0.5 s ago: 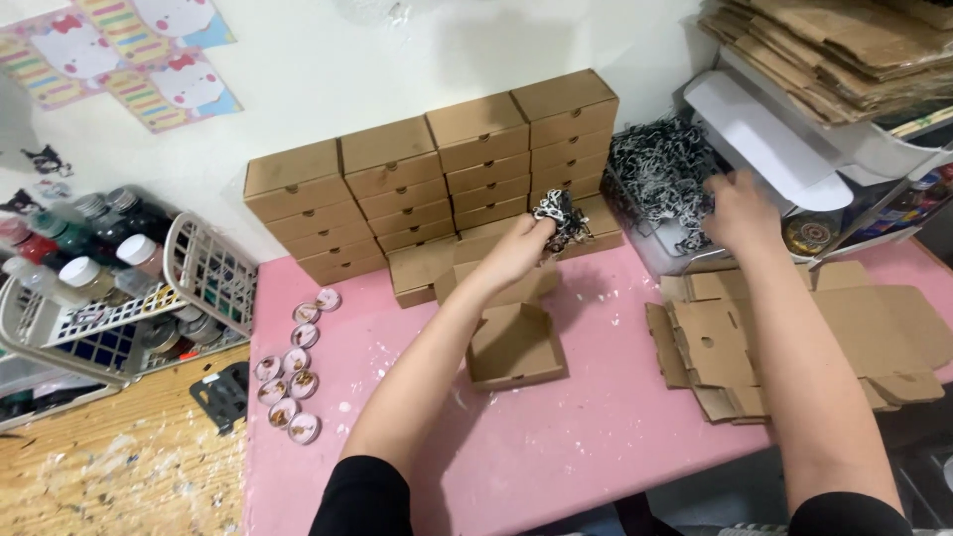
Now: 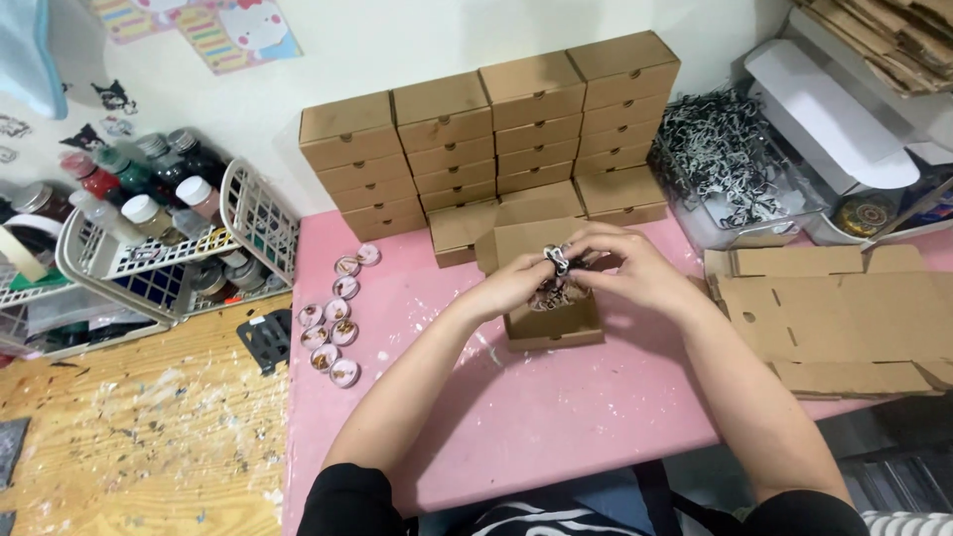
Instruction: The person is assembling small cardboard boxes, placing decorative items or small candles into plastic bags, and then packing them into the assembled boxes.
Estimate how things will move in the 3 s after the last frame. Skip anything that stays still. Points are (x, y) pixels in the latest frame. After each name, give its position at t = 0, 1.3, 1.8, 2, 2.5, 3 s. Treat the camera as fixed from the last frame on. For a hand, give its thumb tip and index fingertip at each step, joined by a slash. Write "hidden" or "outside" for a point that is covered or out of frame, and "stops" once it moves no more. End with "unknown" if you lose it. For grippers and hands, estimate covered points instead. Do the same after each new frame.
bunch of black and white shredded paper: (555, 274) (549, 312) (543, 321) (545, 324) (562, 326) (577, 325)
left hand: (553, 263)/(565, 280) (496, 290)/(510, 269) (499, 290)/(505, 285) (531, 316)/(539, 287) (526, 320)/(532, 318) (583, 352)/(569, 330)
right hand: (576, 285)/(561, 254) (574, 307)/(569, 295) (565, 322)/(557, 304) (570, 314)/(566, 292) (595, 314)/(589, 303) (623, 283)/(602, 276)

